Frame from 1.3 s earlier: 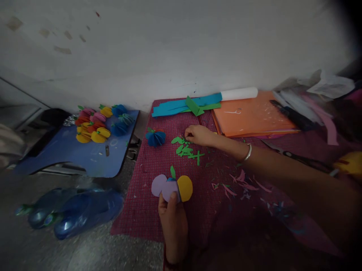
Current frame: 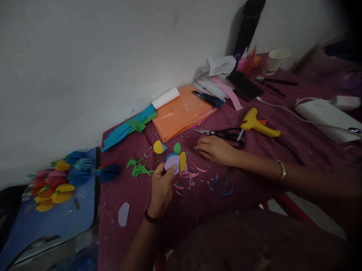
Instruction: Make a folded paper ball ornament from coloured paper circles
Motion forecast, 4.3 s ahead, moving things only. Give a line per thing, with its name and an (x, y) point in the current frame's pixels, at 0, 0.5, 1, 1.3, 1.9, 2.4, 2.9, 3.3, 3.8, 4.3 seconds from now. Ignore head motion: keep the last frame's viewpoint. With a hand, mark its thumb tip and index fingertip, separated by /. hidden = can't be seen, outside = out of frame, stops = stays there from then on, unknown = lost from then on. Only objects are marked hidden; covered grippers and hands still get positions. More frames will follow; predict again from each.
yellow hot glue gun: (255, 123) (252, 120) (250, 131) (212, 158) (213, 156) (212, 157) (227, 147) (244, 123) (247, 125) (247, 125)
small green paper stem piece: (188, 154) (208, 147) (208, 147) (208, 147) (208, 147) (208, 147) (208, 147) (208, 147) (210, 147) (202, 147)
left hand: (176, 165)/(173, 165) (174, 159)/(172, 155) (176, 164)/(174, 159) (179, 164)/(176, 161) (178, 164)/(175, 159) (176, 164)/(173, 158) (173, 163)/(172, 158) (174, 162)/(171, 157) (175, 162)/(172, 158) (177, 162)/(174, 159)
right hand: (201, 152)/(197, 152) (257, 129)/(257, 117) (249, 138)/(236, 140) (212, 167)/(209, 172) (214, 164)/(214, 172) (212, 166)/(213, 173) (222, 157)/(221, 155) (246, 130)/(249, 120) (211, 152)/(210, 149) (203, 150)/(204, 150)

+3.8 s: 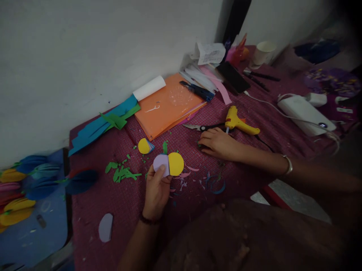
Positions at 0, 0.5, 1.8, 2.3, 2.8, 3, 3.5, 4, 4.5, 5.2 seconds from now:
folded paper ball ornament (lilac, yellow and blue): (169, 164) (169, 165) (188, 182) (186, 180) (174, 171) (175, 171) (177, 172) (177, 173) (169, 170) (172, 165)
small green paper stem piece: (200, 145) (193, 146) (187, 162) (186, 158) (185, 154) (182, 156) (181, 158) (181, 157) (172, 156) hidden
left hand: (164, 165)/(161, 159) (166, 165)/(162, 160) (185, 191)/(184, 194) (185, 187)/(182, 190) (169, 170)/(166, 177) (171, 170)/(168, 176) (172, 170)/(168, 178) (172, 170)/(170, 172) (163, 169)/(160, 166) (175, 176)/(170, 164)
right hand: (201, 150)/(200, 146) (194, 149)/(194, 149) (187, 159)/(180, 163) (185, 160)/(188, 159) (183, 159)/(184, 160) (182, 160)/(182, 162) (182, 160)/(182, 161) (183, 161)/(182, 158) (181, 156)/(182, 157) (178, 168)/(179, 170)

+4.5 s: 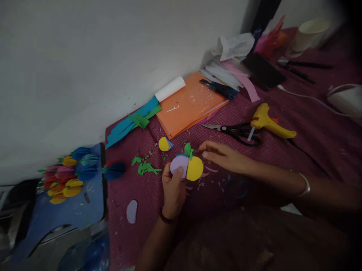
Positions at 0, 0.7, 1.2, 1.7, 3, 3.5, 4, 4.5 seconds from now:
folded paper ball ornament (lilac, yellow and blue): (187, 167) (191, 163) (196, 163) (190, 161) (191, 162) (189, 161) (195, 160) (195, 159)
left hand: (182, 166)/(179, 163) (193, 174)/(189, 162) (192, 167)/(192, 165) (181, 165)/(186, 158) (193, 166)/(189, 160) (191, 165)/(188, 161) (181, 166)/(192, 166) (194, 170)/(198, 168)
right hand: (200, 155)/(201, 156) (196, 167)/(197, 168) (199, 160)/(199, 159) (203, 160)/(195, 159) (199, 161)/(198, 151) (201, 164)/(203, 164) (204, 159)/(199, 147) (199, 177)/(203, 169)

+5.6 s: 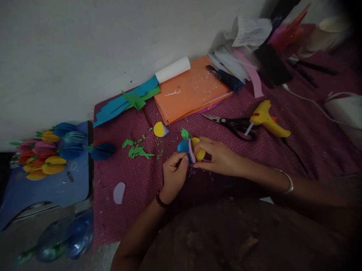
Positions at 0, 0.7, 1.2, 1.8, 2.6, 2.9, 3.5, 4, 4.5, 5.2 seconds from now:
left hand: (187, 156)/(193, 157) (191, 158)/(190, 157) (190, 158)/(189, 157) (191, 159)/(191, 158) (188, 157)/(190, 161) (189, 157)/(190, 161) (189, 157)/(191, 162) (189, 157)/(190, 163) (190, 161)/(191, 166) (187, 160)/(180, 168)
right hand: (194, 165)/(196, 158) (194, 164)/(196, 159) (195, 164)/(198, 158) (194, 165)/(200, 160) (195, 165)/(196, 158) (194, 164)/(197, 158) (194, 165)/(198, 158) (194, 165)/(198, 158) (198, 156)/(200, 156) (199, 154)/(201, 156)

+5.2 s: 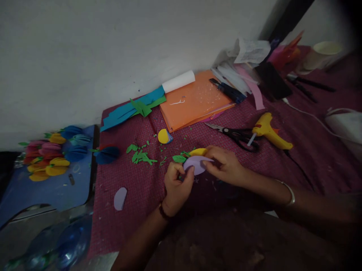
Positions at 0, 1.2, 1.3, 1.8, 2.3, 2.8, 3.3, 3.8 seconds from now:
folded paper ball ornament (lilac, yellow and blue): (195, 161) (198, 175) (199, 175) (206, 174) (207, 176) (206, 184) (203, 178) (206, 176)
left hand: (190, 168)/(184, 176) (190, 177)/(194, 173) (192, 174)/(194, 173) (192, 168)/(190, 161) (194, 165)/(195, 170) (201, 172)/(199, 174) (197, 175)/(195, 179) (196, 173)/(198, 178)
right hand: (203, 162)/(205, 164) (207, 176)/(209, 179) (206, 172)/(207, 175) (206, 165)/(210, 170) (208, 168)/(209, 173) (207, 175)/(204, 180) (202, 171)/(205, 175) (205, 167)/(207, 171)

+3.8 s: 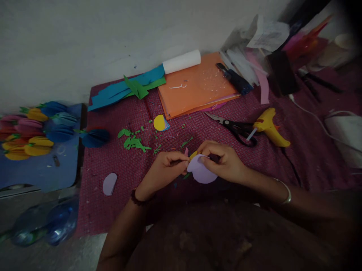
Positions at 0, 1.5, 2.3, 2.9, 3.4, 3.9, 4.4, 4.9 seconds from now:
folded paper ball ornament (lilac, yellow and blue): (201, 167) (198, 156) (193, 149) (189, 148) (193, 154) stops
yellow hot glue gun: (269, 126) (269, 126) (269, 126) (274, 118) (266, 151) (252, 151) (253, 161) (243, 166)
left hand: (192, 163)/(193, 169) (186, 156)/(185, 159) (182, 153)/(183, 153) (176, 154)/(182, 151) (180, 154)/(186, 152) (181, 154)/(186, 152) (183, 157)/(186, 156) (180, 156)/(185, 153)
right hand: (202, 158)/(204, 162) (202, 150)/(204, 153) (211, 149)/(206, 131) (271, 129)/(273, 121) (270, 169)/(244, 162) (254, 167)/(233, 164) (243, 174)/(234, 165) (236, 176)/(230, 165)

